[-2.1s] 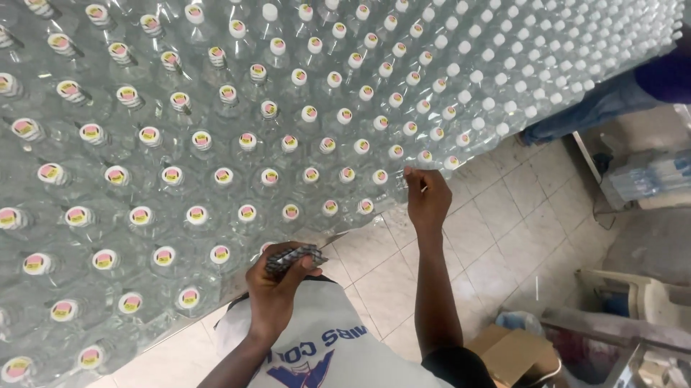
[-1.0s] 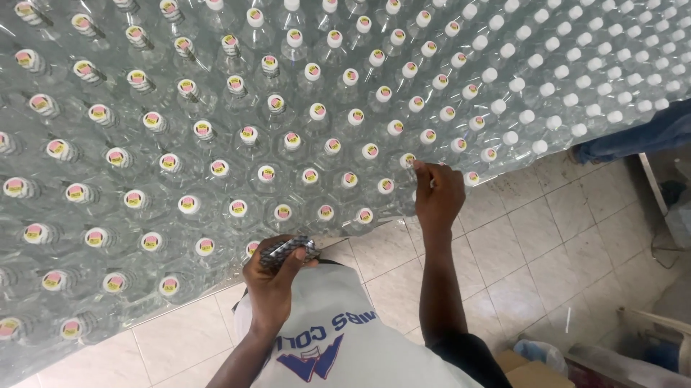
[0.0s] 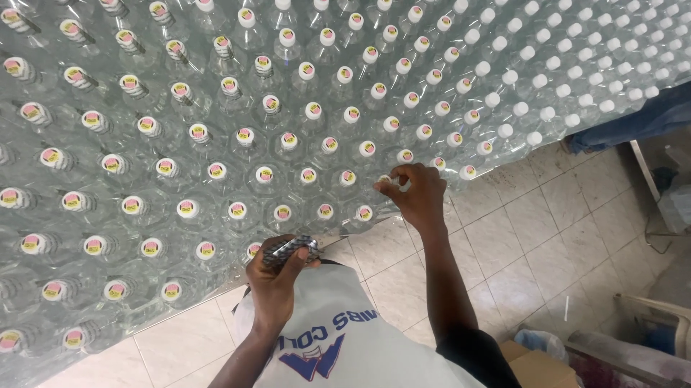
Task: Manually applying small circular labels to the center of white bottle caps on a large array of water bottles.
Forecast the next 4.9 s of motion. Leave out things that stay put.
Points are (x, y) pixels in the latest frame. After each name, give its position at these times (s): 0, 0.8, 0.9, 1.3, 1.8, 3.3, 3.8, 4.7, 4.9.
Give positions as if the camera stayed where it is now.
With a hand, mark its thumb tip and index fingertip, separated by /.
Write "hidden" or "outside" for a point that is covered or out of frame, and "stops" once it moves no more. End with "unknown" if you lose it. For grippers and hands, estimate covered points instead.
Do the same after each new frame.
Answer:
bundle of clear printed shrink sleeves: (290, 251) (331, 245) (331, 247) (328, 249) (324, 249) (333, 248) (322, 249) (315, 247) (315, 247)
clear shrink sleeve: hidden (356, 241) (357, 241) (438, 208) (429, 195) (420, 194) stops
clear shrink sleeve: hidden hidden hidden hidden hidden (359, 244) (428, 165) (409, 152) (405, 156)
left hand: (303, 251)/(299, 242) (351, 251)/(347, 237) (352, 254)/(348, 241) (344, 254)/(341, 241) (338, 253)/(335, 240) (353, 254)/(350, 239) (337, 252)/(334, 238) (330, 247)/(327, 237) (331, 247)/(328, 236)
right hand: (375, 185)/(391, 182) (350, 249)/(358, 240) (353, 248)/(359, 245) (444, 203)/(442, 211) (437, 184)/(440, 198) (353, 247)/(358, 247) (430, 153)/(437, 166) (413, 141)/(419, 160) (400, 147)/(412, 157)

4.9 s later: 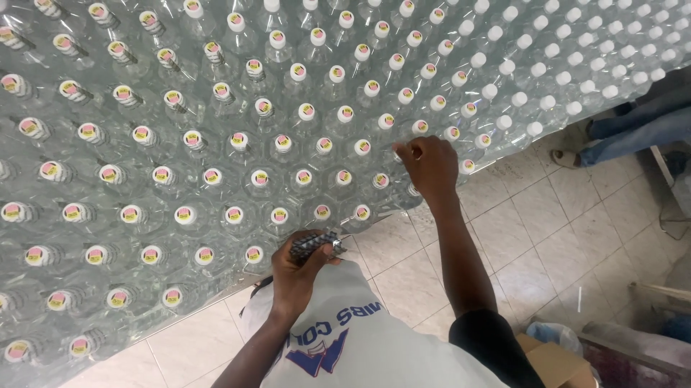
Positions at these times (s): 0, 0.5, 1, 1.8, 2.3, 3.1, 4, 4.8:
bundle of clear printed shrink sleeves: (313, 246) (316, 245) (320, 245) (339, 231) (364, 212) (348, 216) (332, 219) (329, 227)
clear shrink sleeve: hidden hidden hidden hidden hidden (400, 115) (388, 124) (388, 122)
left hand: (329, 246)/(326, 235) (332, 246)/(328, 233) (334, 247)/(331, 235) (355, 234)/(350, 223) (379, 213)/(372, 202) (363, 216)/(356, 205) (346, 219)/(341, 208) (343, 226)/(337, 215)
right hand: (396, 142)/(409, 152) (386, 158)/(406, 147) (390, 162)/(404, 146) (393, 160)/(407, 146) (397, 194)/(401, 175) (406, 105)/(414, 110) (375, 129)/(389, 115) (381, 162)/(381, 164)

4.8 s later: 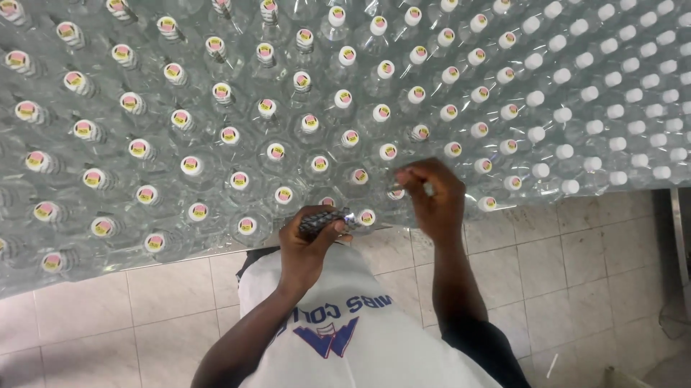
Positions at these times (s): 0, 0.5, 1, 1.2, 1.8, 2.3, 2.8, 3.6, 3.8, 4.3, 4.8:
bundle of clear printed shrink sleeves: (325, 221) (316, 223) (311, 220) (311, 220) (307, 214) (282, 221) (278, 217) (252, 230) (254, 217) (300, 200) (283, 215)
clear shrink sleeve: (393, 181) (399, 146) (386, 152) (386, 153) (377, 154) stops
clear shrink sleeve: hidden hidden hidden hidden (321, 209) (385, 110) (368, 110) (375, 101) stops
clear shrink sleeve: hidden hidden hidden hidden hidden hidden hidden hidden hidden (324, 185) (345, 86)
left hand: (340, 224)/(337, 211) (331, 225)/(328, 212) (325, 224)/(323, 211) (326, 223)/(324, 210) (326, 218)/(324, 202) (299, 224)/(298, 211) (294, 221)/(294, 210) (264, 240)/(269, 227) (268, 226)/(272, 212) (316, 207)/(316, 195) (302, 216)/(299, 206)
right hand: (398, 172)/(398, 174) (404, 137)/(410, 148) (374, 150)/(391, 147) (373, 152)/(390, 146) (333, 208)/(335, 207) (401, 98)/(410, 107) (372, 106)/(385, 108) (372, 129)/(391, 103) (316, 191)/(326, 169) (340, 179)/(340, 178) (355, 76)/(365, 87)

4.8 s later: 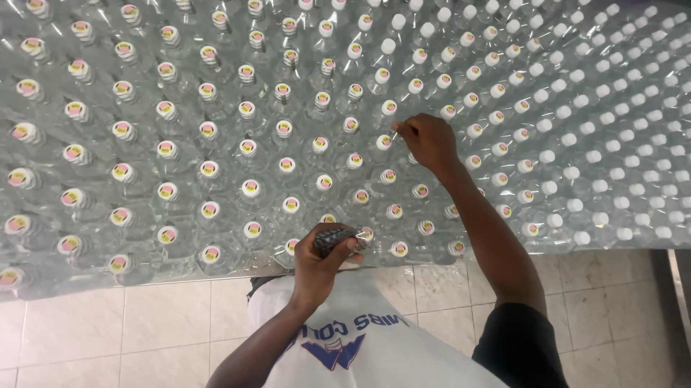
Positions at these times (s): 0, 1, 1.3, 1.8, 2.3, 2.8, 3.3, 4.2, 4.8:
bundle of clear printed shrink sleeves: (336, 238) (336, 235) (339, 235) (339, 235) (341, 235) (336, 228) (324, 234) stops
clear shrink sleeve: hidden hidden hidden hidden hidden (358, 224) (399, 100) stops
left hand: (354, 241)/(350, 232) (353, 237)/(353, 231) (356, 237)/(355, 232) (357, 238)/(355, 231) (357, 241)/(355, 232) (354, 231)/(351, 220) (341, 236)/(340, 226) stops
right hand: (399, 125)/(406, 135) (382, 140)/(393, 139) (375, 153)/(389, 134) (379, 152)/(386, 133) (382, 156)/(388, 131) (358, 223)/(363, 217) (401, 92)/(408, 99) (402, 89)/(411, 105) (397, 94)/(403, 103)

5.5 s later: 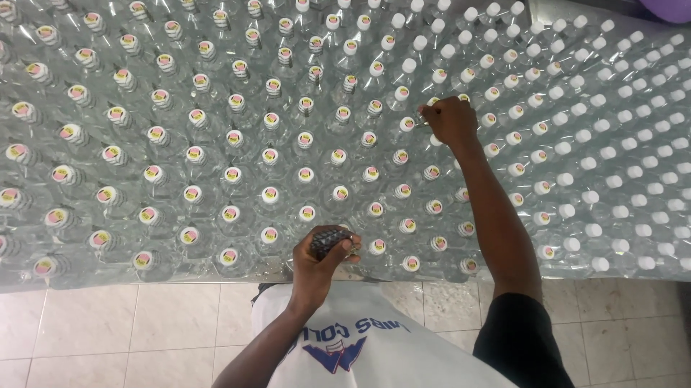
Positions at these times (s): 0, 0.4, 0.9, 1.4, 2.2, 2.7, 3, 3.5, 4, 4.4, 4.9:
bundle of clear printed shrink sleeves: (331, 240) (333, 238) (339, 229) (350, 222) (330, 227) (312, 220) (307, 223) (312, 223) (319, 206) (310, 220) (285, 225)
clear shrink sleeve: (418, 116) (406, 123) (409, 124) (409, 124) (408, 125) (408, 125) (408, 125) (408, 125) hidden hidden hidden
clear shrink sleeve: hidden hidden hidden (370, 221) (435, 88) (417, 85) (408, 87) (404, 94) (403, 90) (403, 90) hidden
clear shrink sleeve: hidden hidden hidden hidden hidden hidden hidden hidden (337, 198) (384, 119) (388, 64)
left hand: (350, 241)/(349, 232) (351, 238)/(349, 229) (357, 230)/(355, 221) (366, 225)/(366, 216) (343, 223)/(341, 210) (320, 230)/(312, 199) (309, 227)/(305, 201) (317, 227)/(314, 202) (339, 209)/(332, 199) (329, 218)/(323, 205) (298, 223)/(279, 198)
right hand: (421, 109)/(431, 122) (402, 119)/(416, 124) (400, 133)/(415, 117) (366, 235)/(366, 223) (435, 83)/(434, 83) (425, 79)/(427, 86) (411, 77)/(423, 96) (391, 95)/(412, 104) (341, 204)/(339, 189) (388, 115)/(393, 121) (391, 53)/(406, 72)

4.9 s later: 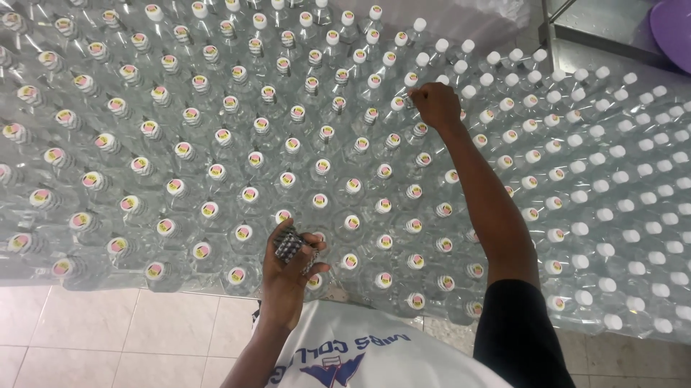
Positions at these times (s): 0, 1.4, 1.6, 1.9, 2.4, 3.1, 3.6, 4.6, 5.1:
bundle of clear printed shrink sleeves: (294, 249) (276, 258) (276, 257) (282, 255) (309, 236) (286, 246) (273, 243) (305, 223) (280, 237)
clear shrink sleeve: hidden hidden hidden hidden (330, 224) (399, 78) (378, 75) hidden hidden
clear shrink sleeve: hidden hidden hidden hidden hidden hidden hidden (321, 212) (373, 123)
left hand: (306, 249)/(290, 221) (284, 261)/(273, 233) (283, 261)/(274, 233) (290, 259)/(280, 232) (327, 238)/(319, 226) (305, 243)/(300, 237) (290, 239)/(287, 232) (330, 224)/(319, 213) (297, 232)/(292, 221)
right hand: (412, 89)/(426, 107) (406, 85)/(422, 106) (395, 91)/(415, 109) (386, 105)/(404, 109) (335, 217)/(333, 202) (396, 66)/(419, 88) (379, 66)/(390, 85) (325, 211)/(325, 203) (380, 115)/(380, 113)

